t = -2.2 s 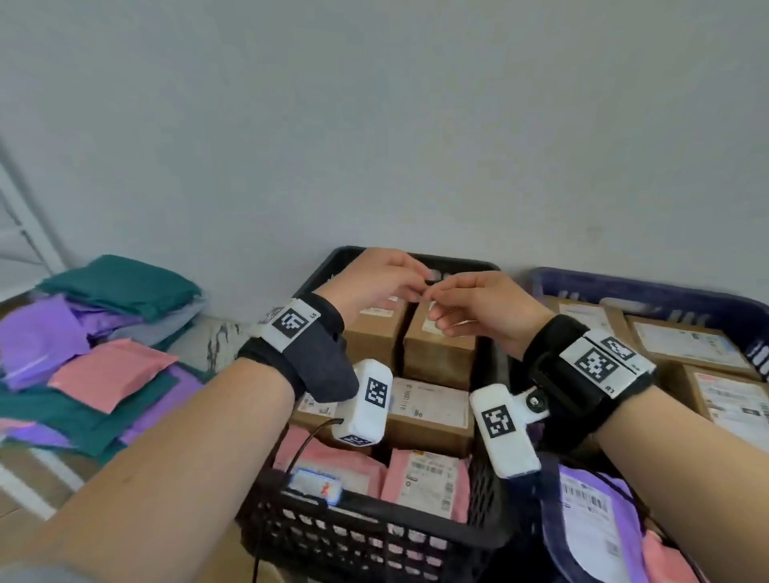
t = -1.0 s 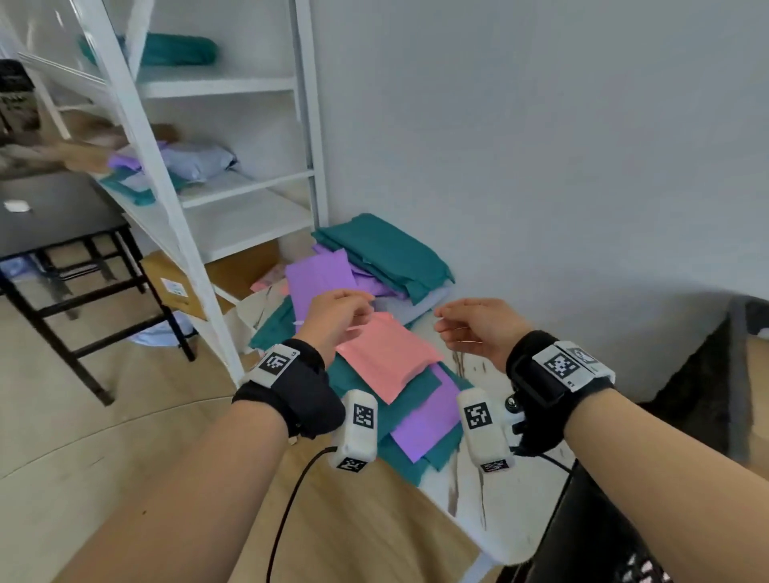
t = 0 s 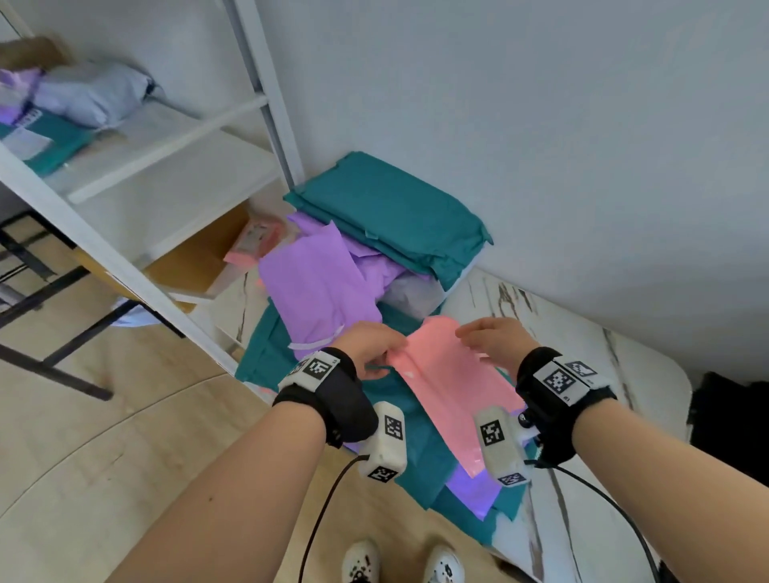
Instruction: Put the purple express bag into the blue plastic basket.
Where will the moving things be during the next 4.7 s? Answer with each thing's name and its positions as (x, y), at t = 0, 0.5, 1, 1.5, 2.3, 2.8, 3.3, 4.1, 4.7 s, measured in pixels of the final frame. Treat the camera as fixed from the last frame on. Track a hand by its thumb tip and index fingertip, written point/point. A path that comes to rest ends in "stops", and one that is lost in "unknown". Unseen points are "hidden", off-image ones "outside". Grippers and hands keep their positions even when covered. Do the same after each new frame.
pink express bag: (454, 387) (493, 357) (555, 321) (584, 329) (658, 215) (638, 254) (637, 251) (614, 238) outside
left hand: (405, 345)/(406, 342) (453, 300)/(456, 298) (513, 236)/(507, 243) (572, 251)/(579, 241) (557, 219)/(573, 201) (586, 208)/(592, 196) (582, 176)/(576, 183) (563, 154)/(575, 167) outside
right hand: (463, 340)/(454, 335) (460, 336)/(469, 319) (577, 289)/(574, 295) (608, 280)/(610, 293) (702, 237)/(701, 222) (695, 242)/(683, 230) (702, 246)/(682, 227) (686, 207)/(671, 223) outside

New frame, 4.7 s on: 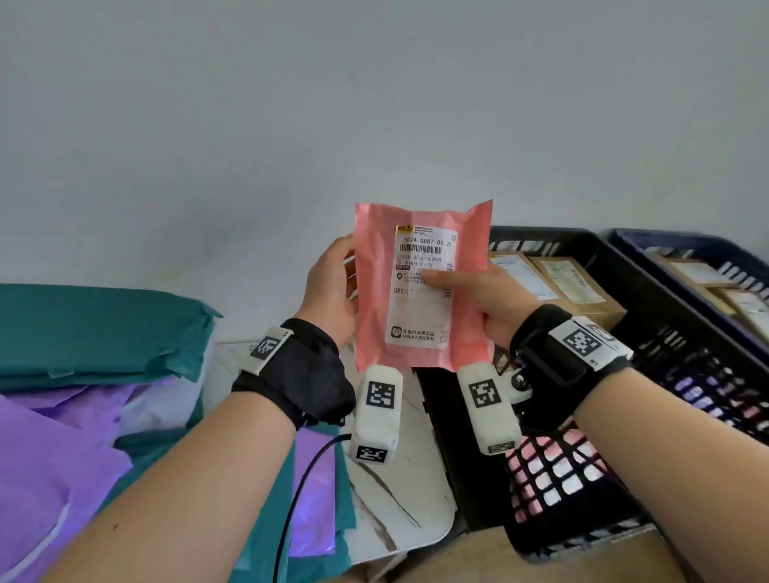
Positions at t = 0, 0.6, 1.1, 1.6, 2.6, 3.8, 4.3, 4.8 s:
pink express bag: (422, 286) (661, 282) (641, 426) (620, 466) (620, 466) hidden hidden hidden
left hand: (364, 241)/(374, 246) (538, 225)/(548, 229) (577, 261)/(577, 261) (592, 303)/(594, 305) (582, 316)/(590, 321) (319, 272)/(319, 276) (1, 390)/outside outside
right hand: (421, 282)/(422, 271) (653, 278)/(630, 262) (621, 422)/(598, 407) (601, 409)/(606, 408) (598, 367)/(595, 381) (377, 284)/(371, 295) (165, 373)/(158, 382) (107, 438)/(100, 428)

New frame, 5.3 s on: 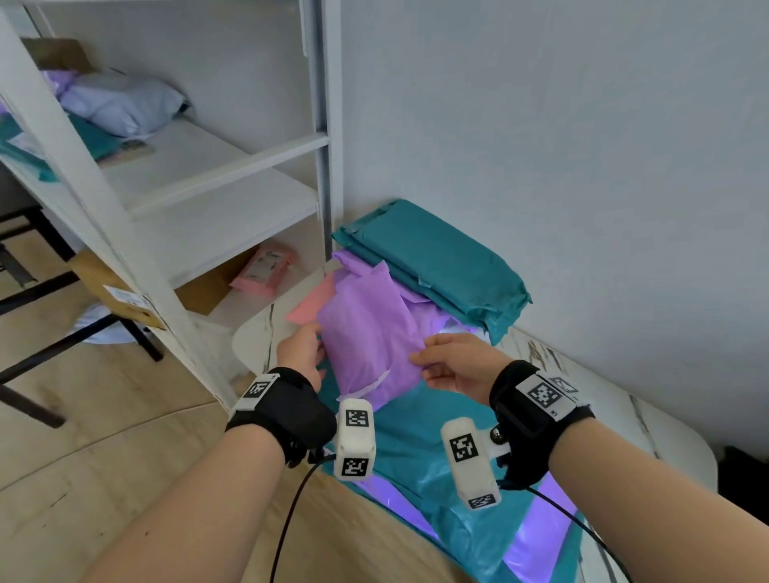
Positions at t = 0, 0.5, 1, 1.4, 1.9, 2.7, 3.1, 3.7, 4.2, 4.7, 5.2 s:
purple express bag: (370, 334) (505, 318) (702, 349) (741, 382) (736, 405) (721, 364) (750, 366) outside hidden hidden hidden
left hand: (327, 335)/(331, 333) (416, 268)/(419, 267) (753, 343)/(700, 298) (713, 322)/(703, 312) (746, 312)/(697, 279) (737, 282)/(705, 289) outside/(740, 282) outside unknown
right hand: (411, 363)/(422, 349) (543, 263)/(552, 272) outside/(759, 295) outside outside outside outside outside unknown

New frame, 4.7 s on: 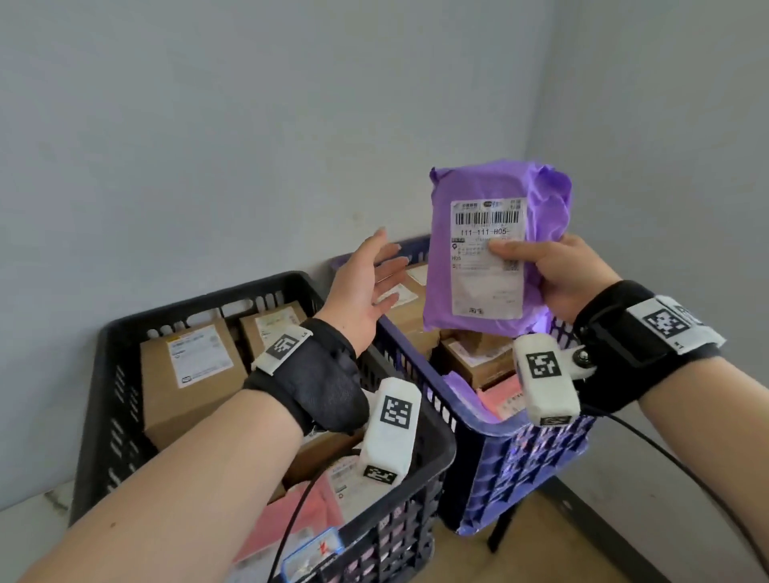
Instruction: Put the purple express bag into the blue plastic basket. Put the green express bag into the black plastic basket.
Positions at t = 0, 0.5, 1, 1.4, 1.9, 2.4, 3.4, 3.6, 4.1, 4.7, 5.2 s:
purple express bag: (493, 248) (533, 281) (525, 391) (529, 402) (531, 406) (525, 415) (508, 399) (508, 399) (508, 399) hidden hidden
left hand: (389, 229)/(409, 246) (443, 252)/(447, 252) (465, 272)/(464, 276) (491, 326)/(488, 333) (487, 392)/(473, 390) (492, 392)/(479, 400) (447, 275)/(447, 281) (422, 265)/(418, 271) (261, 299)/(260, 305) outside outside
right hand: (490, 249)/(491, 239) (529, 281)/(526, 272) (526, 379)/(519, 368) (539, 367)/(522, 353) (514, 358)/(509, 352) (525, 395)/(522, 398) (464, 285)/(464, 297) (436, 269)/(437, 279) (305, 298)/(312, 310) outside outside

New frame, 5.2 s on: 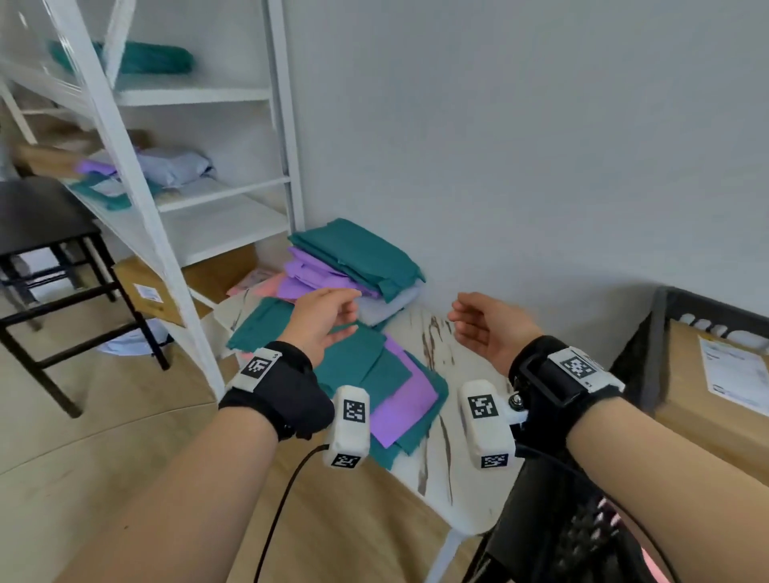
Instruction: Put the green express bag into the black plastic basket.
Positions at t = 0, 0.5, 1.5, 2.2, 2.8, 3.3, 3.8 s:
green express bag: (358, 254) (358, 254) (358, 254) (372, 234) (418, 241) (438, 249) (442, 252)
left hand: (357, 291)/(356, 293) (341, 240)/(339, 240) (324, 226)/(320, 228) (347, 204)/(350, 209) (382, 203)/(380, 210) (403, 203)/(405, 204) (407, 205)/(409, 206)
right hand: (458, 296)/(456, 307) (420, 252)/(417, 257) (361, 253)/(367, 247) (381, 232)/(380, 234) (436, 226)/(430, 217) (462, 241)/(458, 230) (460, 236)/(460, 233)

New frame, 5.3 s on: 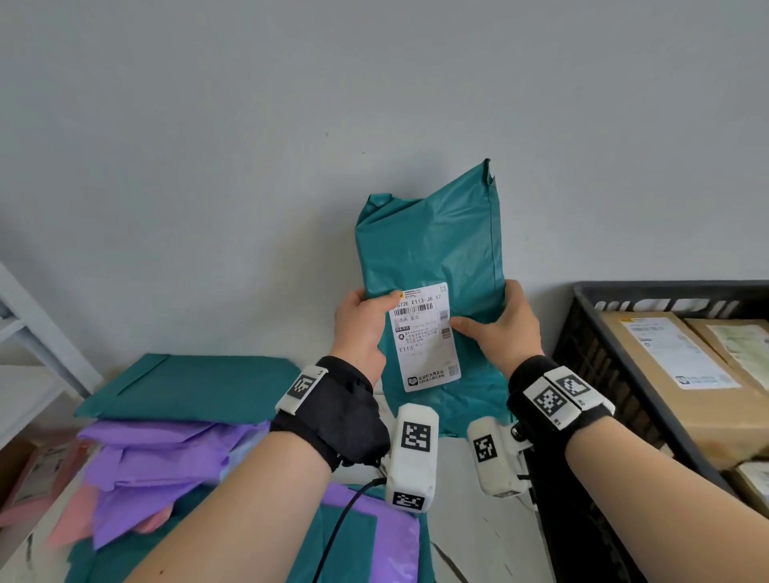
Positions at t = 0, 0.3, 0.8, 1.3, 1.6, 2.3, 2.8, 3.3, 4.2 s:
green express bag: (435, 301) (447, 285) (753, 197) outside outside outside outside outside outside
left hand: (401, 297)/(396, 292) (410, 284)/(411, 278) (561, 269)/(564, 269) (706, 284)/(673, 274) outside outside outside outside (571, 360)/(568, 363)
right hand: (451, 316)/(483, 290) (473, 312)/(496, 273) outside outside outside outside outside outside (617, 362)/(631, 371)

